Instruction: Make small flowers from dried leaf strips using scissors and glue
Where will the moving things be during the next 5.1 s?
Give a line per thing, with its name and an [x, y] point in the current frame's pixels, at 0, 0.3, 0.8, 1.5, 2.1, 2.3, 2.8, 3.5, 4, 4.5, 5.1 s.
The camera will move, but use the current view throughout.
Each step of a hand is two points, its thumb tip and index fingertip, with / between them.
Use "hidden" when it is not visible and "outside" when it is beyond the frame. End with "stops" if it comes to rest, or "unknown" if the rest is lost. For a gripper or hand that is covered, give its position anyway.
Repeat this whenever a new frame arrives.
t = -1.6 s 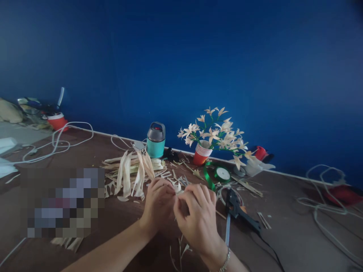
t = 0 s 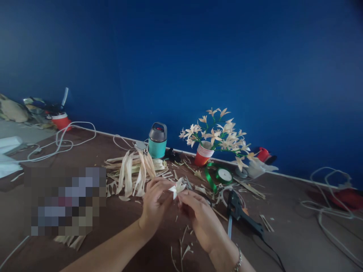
small dried-leaf flower: [177, 188] [173, 192] [176, 192] [179, 196] [183, 206] [185, 217] [185, 218] [176, 191] [179, 193] [181, 199] [179, 197]
left hand: [174, 191]/[175, 190] [176, 195]/[174, 192] [175, 195]/[174, 194] [177, 195]/[178, 198] [189, 211]/[185, 208] [190, 218]/[186, 217] [190, 217]/[186, 220] [175, 191]/[172, 192] [176, 196]/[176, 196] [178, 200]/[178, 202] [177, 196]/[173, 201]
right hand: [179, 195]/[182, 204] [176, 198]/[178, 208] [182, 191]/[184, 197] [185, 189]/[185, 193] [186, 194]/[185, 194] [186, 206]/[184, 207] [184, 207]/[187, 213] [180, 197]/[182, 203] [185, 202]/[184, 203] [188, 202]/[185, 202] [185, 204]/[187, 209]

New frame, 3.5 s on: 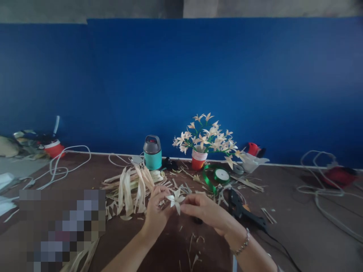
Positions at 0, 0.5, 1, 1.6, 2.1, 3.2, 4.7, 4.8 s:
small dried-leaf flower: [175, 200] [187, 204] [189, 209] [185, 206] [186, 207] [186, 205] [210, 178] [212, 179]
left hand: [174, 201]/[172, 202] [176, 206]/[176, 205] [179, 209]/[178, 211] [177, 205]/[173, 211] [174, 206]/[174, 214] [181, 207]/[178, 209] [165, 191]/[170, 198] [163, 190]/[168, 201]
right hand: [179, 206]/[182, 211] [185, 209]/[184, 210] [188, 209]/[185, 209] [185, 212]/[187, 216] [182, 213]/[184, 214] [183, 209]/[187, 212] [206, 179]/[207, 183] [208, 179]/[208, 182]

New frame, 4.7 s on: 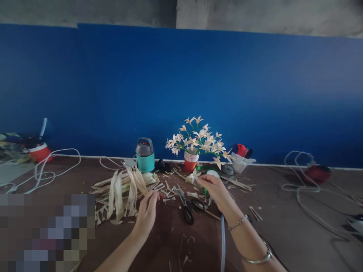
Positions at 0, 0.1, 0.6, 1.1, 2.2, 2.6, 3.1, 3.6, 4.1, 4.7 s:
small dried-leaf flower: [193, 178] [196, 178] [195, 183] [181, 181] [174, 181] [174, 181] [174, 181] [174, 181] [176, 173] [176, 184]
black-handled scissors: [187, 205] [187, 205] [187, 205] [187, 205] [190, 205] [192, 206] [189, 209] hidden hidden [175, 235]
wide split dried leaf strip: [133, 192] [133, 192] [133, 192] [133, 192] [133, 192] [131, 193] [143, 184] [171, 210] [169, 213] [169, 213]
left hand: [157, 193]/[162, 200] [155, 192]/[160, 203] [171, 203]/[171, 208] [182, 219]/[185, 224] [130, 192]/[120, 201] [135, 194]/[126, 199] [154, 184]/[152, 181] [171, 204]/[174, 204] [174, 210]/[173, 215] [174, 210]/[174, 215]
right hand: [197, 180]/[198, 184] [198, 179]/[199, 183] [199, 185]/[200, 189] [188, 183]/[186, 187] [198, 207]/[191, 200] [196, 211]/[191, 203] [183, 213]/[184, 206] [180, 220]/[173, 213] [181, 171]/[182, 174] [184, 183]/[179, 183]

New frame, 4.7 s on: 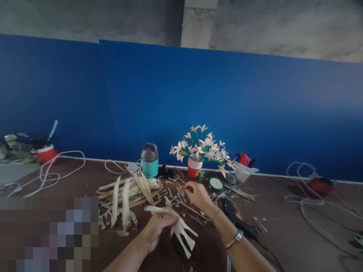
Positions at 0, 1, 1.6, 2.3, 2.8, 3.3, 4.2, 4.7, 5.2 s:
black-handled scissors: [180, 243] [189, 214] [185, 220] [192, 211] [190, 218] [190, 215] [194, 227] [187, 228] [184, 225]
wide split dried leaf strip: [175, 220] [165, 202] [154, 202] [166, 206] [169, 203] [153, 192] [161, 197] [147, 191] [153, 194]
left hand: [180, 217]/[179, 222] [167, 201]/[166, 198] [161, 200]/[156, 202] [179, 211]/[172, 201] [182, 213]/[183, 215] [167, 199]/[165, 202] [175, 211]/[175, 213] [162, 195]/[160, 198] [170, 202]/[169, 207]
right hand: [188, 191]/[183, 190] [187, 231]/[184, 215] [183, 229]/[180, 224] [184, 220]/[188, 212] [179, 228]/[186, 213] [184, 229]/[186, 219] [195, 229]/[191, 234] [189, 238]/[184, 234] [182, 239]/[179, 230]

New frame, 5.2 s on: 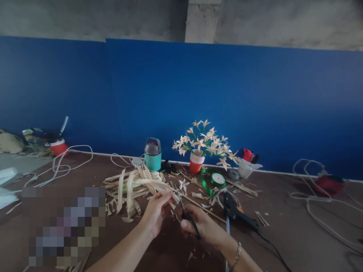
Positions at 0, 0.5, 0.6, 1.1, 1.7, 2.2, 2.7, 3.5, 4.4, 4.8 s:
wide split dried leaf strip: [156, 184] [156, 185] [156, 185] [158, 183] [158, 182] [159, 182] [161, 182] stops
right hand: [183, 224]/[180, 218] [181, 220]/[181, 218] [181, 219]/[182, 217] [180, 218]/[182, 217] [178, 220]/[183, 219] [179, 221]/[184, 220] stops

